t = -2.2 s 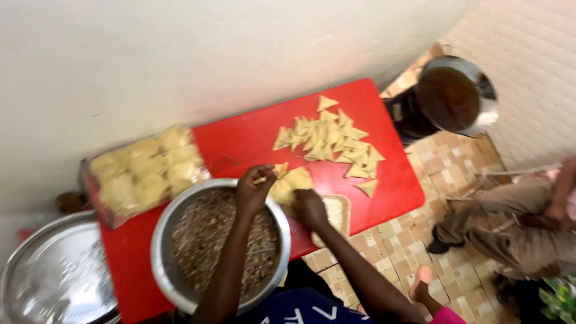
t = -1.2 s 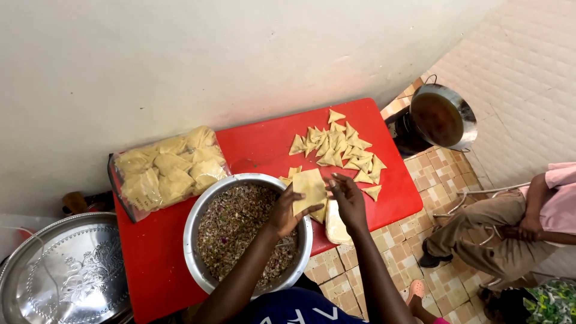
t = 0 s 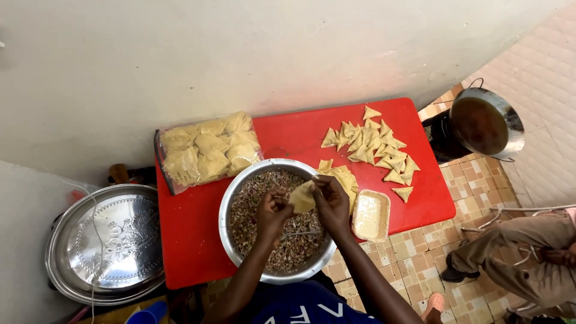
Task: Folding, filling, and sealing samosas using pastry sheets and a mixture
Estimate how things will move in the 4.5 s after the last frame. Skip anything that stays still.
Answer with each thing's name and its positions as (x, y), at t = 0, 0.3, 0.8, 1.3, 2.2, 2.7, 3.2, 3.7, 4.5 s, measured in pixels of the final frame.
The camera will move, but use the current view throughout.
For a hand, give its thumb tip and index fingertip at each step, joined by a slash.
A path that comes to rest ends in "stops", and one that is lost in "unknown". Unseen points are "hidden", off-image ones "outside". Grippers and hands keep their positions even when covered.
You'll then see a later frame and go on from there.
pastry sheet for a samosa: (302, 197) (288, 200) (279, 214) (259, 207) (254, 204) (270, 205) (284, 222) (284, 202) (284, 210)
metal spoon: (303, 234) (303, 234) (303, 234) (290, 227) (290, 248) (301, 203) (303, 217) (304, 229) (304, 229)
left hand: (293, 203)/(284, 193) (289, 207)/(278, 179) (298, 232)/(290, 195) (276, 232)/(259, 194) (264, 227)/(249, 194) (282, 226)/(273, 191) (293, 241)/(292, 200) (301, 224)/(299, 207) (299, 229)/(301, 218)
right hand: (312, 189)/(313, 179) (296, 196)/(295, 187) (275, 183)/(275, 175) (296, 230)/(301, 232) (292, 254)/(288, 252) (307, 210)/(304, 204) (288, 218)/(296, 196) (304, 224)/(292, 201) (300, 233)/(290, 206)

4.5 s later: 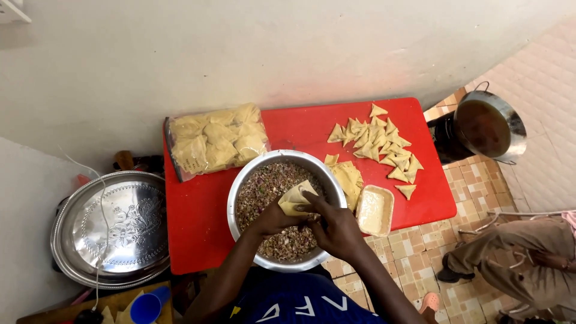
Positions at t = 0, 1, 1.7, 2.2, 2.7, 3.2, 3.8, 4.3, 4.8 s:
pastry sheet for a samosa: (297, 199) (308, 199) (326, 186) (326, 183) (351, 191) (328, 175) (377, 177) hidden hidden
left hand: (310, 218)/(311, 208) (329, 200)/(329, 206) (326, 185)/(322, 182) (332, 185)/(332, 178) (353, 206)/(355, 182) (325, 168)/(322, 162) (385, 186)/(368, 182) (404, 157)/(400, 148) (322, 171)/(321, 169)
right hand: (313, 221)/(304, 194) (315, 211)/(314, 202) (365, 234)/(370, 224) (353, 226)/(363, 223) (366, 203)/(376, 186) (333, 191)/(347, 194) (399, 208)/(410, 197) (405, 210)/(410, 205) (347, 191)/(346, 179)

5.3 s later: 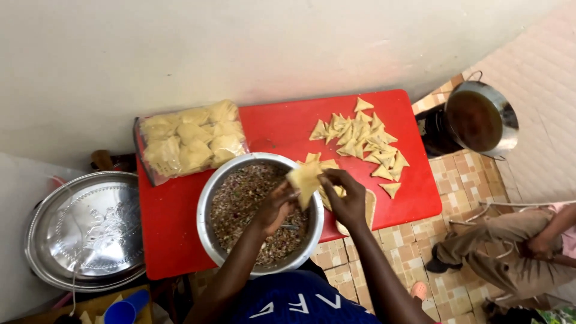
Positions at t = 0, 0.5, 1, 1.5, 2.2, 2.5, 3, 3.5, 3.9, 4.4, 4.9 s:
pastry sheet for a samosa: (306, 182) (278, 196) (250, 225) (227, 222) (228, 216) (244, 215) (255, 230) (248, 211) (245, 217) (255, 215) (265, 219)
metal spoon: (287, 227) (287, 227) (287, 227) (283, 228) (277, 231) (271, 209) (275, 225) (278, 238) stops
left hand: (301, 189)/(302, 175) (276, 205)/(269, 189) (255, 236)/(251, 203) (237, 248)/(226, 200) (234, 242)/(230, 201) (245, 242)/(242, 202) (257, 252)/(260, 216) (268, 236)/(262, 215) (270, 232)/(271, 222) (275, 231)/(276, 212) (286, 241)/(292, 221)
right hand: (320, 180)/(323, 171) (280, 205)/(281, 190) (250, 208)/(249, 192) (276, 224)/(280, 222) (286, 237)/(282, 233) (275, 224)/(273, 219) (256, 237)/(261, 209) (271, 235)/(255, 220) (258, 241)/(239, 216) (264, 224)/(263, 207) (279, 223)/(268, 214)

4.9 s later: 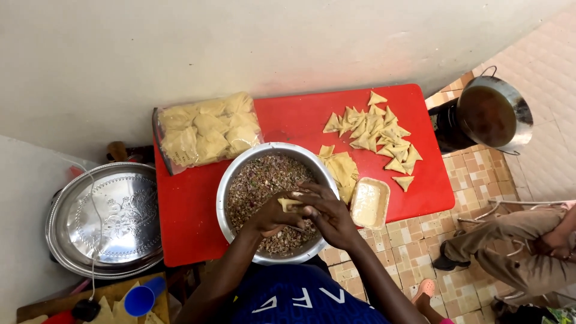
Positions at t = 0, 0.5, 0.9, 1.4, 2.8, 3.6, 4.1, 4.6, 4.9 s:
pastry sheet for a samosa: (289, 204) (313, 198) (311, 185) (298, 191) (384, 151) hidden hidden hidden hidden
pastry sheet for a samosa: hidden hidden hidden hidden hidden (340, 168) (332, 160) (309, 177) (290, 188)
left hand: (309, 226)/(314, 207) (311, 195)/(310, 191) (307, 188)/(305, 182) (301, 198)/(303, 181) (395, 156)/(386, 148) (355, 144)/(350, 135) (324, 168)/(323, 154) (305, 185)/(301, 172) (287, 191)/(274, 181)
right hand: (304, 208)/(293, 198) (327, 199)/(332, 185) (352, 230)/(359, 217) (349, 212)/(364, 213) (411, 197)/(421, 191) (347, 183)/(344, 175) (345, 162)/(348, 150) (304, 187)/(307, 172) (298, 190)/(295, 176)

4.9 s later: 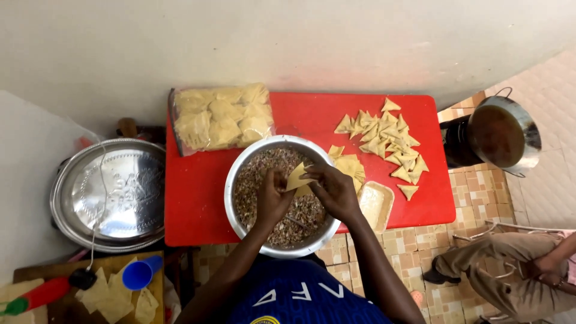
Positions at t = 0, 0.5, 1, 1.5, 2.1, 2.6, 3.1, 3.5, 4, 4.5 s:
pastry sheet for a samosa: (300, 180) (286, 189) (254, 185) (256, 182) (251, 183) (278, 186) (276, 194) (282, 183) (288, 180) (292, 182)
metal spoon: (295, 221) (297, 216) (300, 211) (302, 206) (300, 213) (299, 186) (295, 203) (292, 215) stops
left hand: (295, 183)/(284, 172) (292, 226)/(284, 176) (271, 218)/(263, 184) (268, 203)/(255, 168) (264, 201)/(253, 168) (288, 205)/(285, 172) (286, 211)/(284, 175) (299, 208)/(293, 195) (299, 204)/(299, 191) (305, 193)/(309, 186)
right hand: (308, 182)/(307, 168) (287, 175)/(292, 176) (290, 204)/(285, 202) (315, 211)/(310, 209) (301, 218)/(300, 215) (306, 197)/(303, 194) (299, 201)/(298, 188) (302, 186)/(302, 168) (301, 201)/(289, 167) (300, 191)/(302, 174)

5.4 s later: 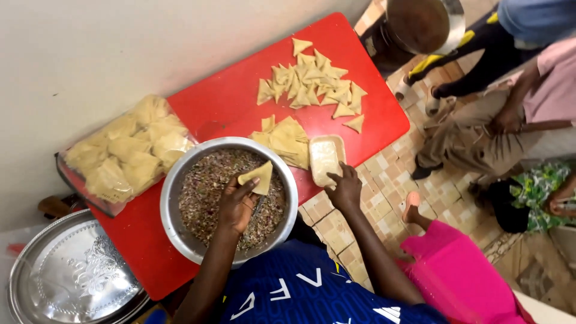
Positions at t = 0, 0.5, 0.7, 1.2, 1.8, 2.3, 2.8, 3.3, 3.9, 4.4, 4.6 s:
pastry sheet for a samosa: (257, 177) (255, 180) (249, 188) (257, 178) (310, 152) (345, 86) hidden hidden hidden hidden hidden
pastry sheet for a samosa: hidden hidden hidden hidden hidden hidden (286, 134) (264, 123) (239, 178) (216, 211) (219, 221)
left hand: (257, 179)/(251, 172) (260, 181)/(259, 167) (252, 187)/(250, 171) (264, 176)/(259, 165) (314, 157)/(310, 146) (351, 86)/(349, 76) (282, 114)/(274, 102) (258, 163)/(251, 147) (243, 190)/(231, 169) (226, 223)/(210, 198) (250, 258)/(216, 202)
right hand: (327, 188)/(328, 176) (316, 185)/(322, 176) (306, 166)/(323, 164) (250, 209)/(255, 183) (315, 162)/(326, 143) (368, 145)/(374, 137) (297, 152)/(286, 140) (268, 141)/(265, 127) (244, 188)/(235, 172) (211, 201)/(205, 190) (198, 204)/(192, 196)

